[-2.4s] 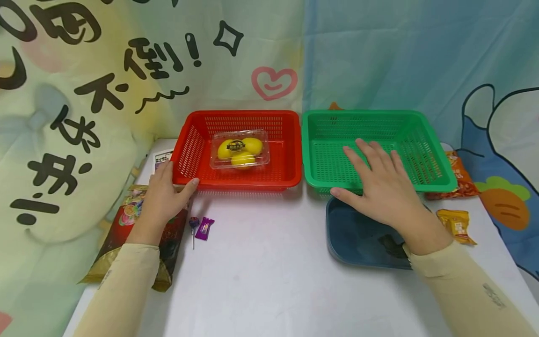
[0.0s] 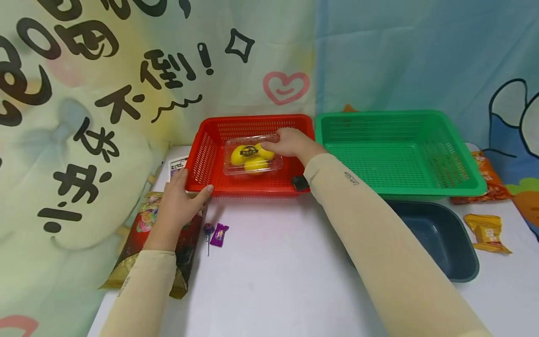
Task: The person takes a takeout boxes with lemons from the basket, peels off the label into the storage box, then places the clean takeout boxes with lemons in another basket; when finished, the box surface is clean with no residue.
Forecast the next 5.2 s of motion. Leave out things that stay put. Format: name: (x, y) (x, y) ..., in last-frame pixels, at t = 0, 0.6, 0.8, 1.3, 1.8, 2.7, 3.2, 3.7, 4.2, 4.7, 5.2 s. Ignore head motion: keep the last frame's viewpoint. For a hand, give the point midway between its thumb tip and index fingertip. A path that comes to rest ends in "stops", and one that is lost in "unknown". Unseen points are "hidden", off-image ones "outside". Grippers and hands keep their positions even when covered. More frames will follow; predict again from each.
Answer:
clear plastic box of lemons: (253, 155) (252, 155) (253, 156) (253, 156) (252, 154) (246, 147) (245, 137) (247, 134) (254, 147) (278, 177) (290, 212)
round black and gold sticker label: (249, 152) (249, 152) (249, 152) (249, 153) (247, 152) (240, 144) (241, 134) (243, 130) (251, 143) (277, 176) (288, 213)
right hand: (277, 141) (280, 148) (280, 151) (280, 154) (277, 152) (271, 148) (276, 138) (284, 134) (299, 145) (324, 177) (334, 213)

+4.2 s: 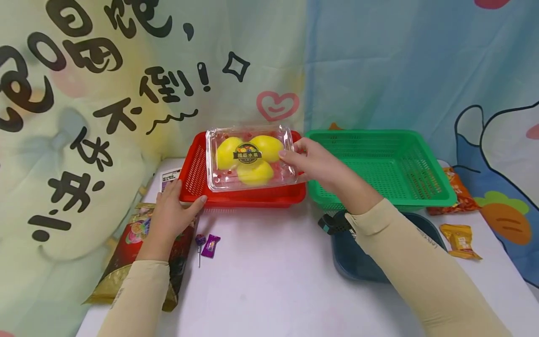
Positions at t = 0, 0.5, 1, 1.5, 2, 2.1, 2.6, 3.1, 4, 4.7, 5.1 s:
clear plastic box of lemons: (249, 157) (272, 185) (283, 219) (277, 252) (275, 264) (275, 264) (275, 261) stops
round black and gold sticker label: (247, 154) (270, 184) (280, 220) (273, 253) (270, 264) (270, 265) (271, 258) stops
left hand: (201, 187) (201, 187) (201, 186) (202, 187) (202, 187) (202, 186) (202, 187) (202, 186) (236, 234) (256, 262) (256, 263)
right hand: (291, 157) (313, 186) (323, 219) (317, 252) (312, 263) (312, 263) (311, 260) (310, 258) stops

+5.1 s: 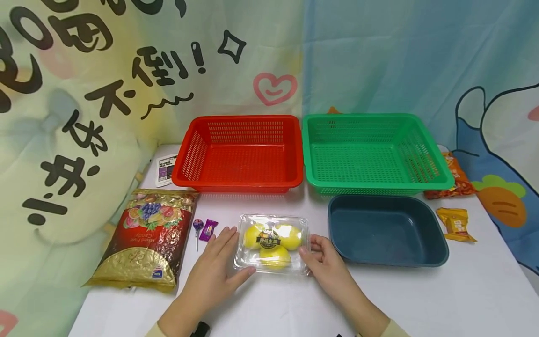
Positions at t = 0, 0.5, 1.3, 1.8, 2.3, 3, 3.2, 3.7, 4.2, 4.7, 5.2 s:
right hand: (309, 241) (305, 240) (266, 226) (262, 232) (264, 239) (266, 238) (266, 238) (267, 236) (268, 236) stops

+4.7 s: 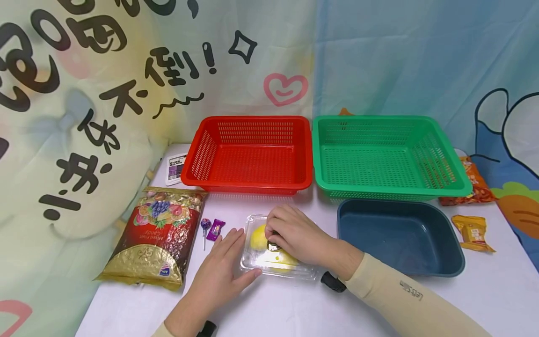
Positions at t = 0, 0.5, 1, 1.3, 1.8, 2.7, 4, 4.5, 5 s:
round black and gold sticker label: (274, 246) (275, 246) (278, 244) (280, 244) (283, 243) hidden (325, 216) (355, 207) (373, 215)
right hand: (277, 237) (279, 236) (283, 236) (285, 235) (288, 233) unknown

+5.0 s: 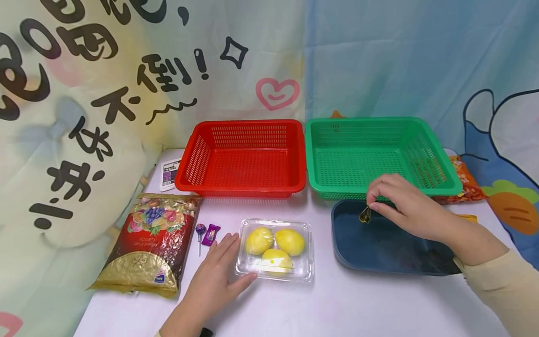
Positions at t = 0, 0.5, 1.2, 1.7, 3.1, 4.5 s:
round black and gold sticker label: (365, 215) (365, 225) (362, 236) (358, 237) (354, 237) (353, 234)
right hand: (373, 207) (369, 216) (363, 227) (358, 228) (351, 230) (354, 230)

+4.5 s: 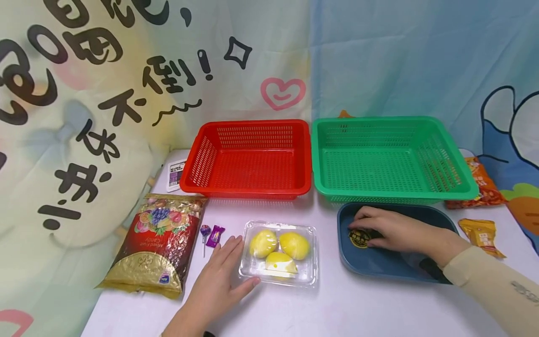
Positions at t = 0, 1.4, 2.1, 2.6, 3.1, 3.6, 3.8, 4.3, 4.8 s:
right hand: (361, 234) (437, 168) (455, 174) (459, 178) stops

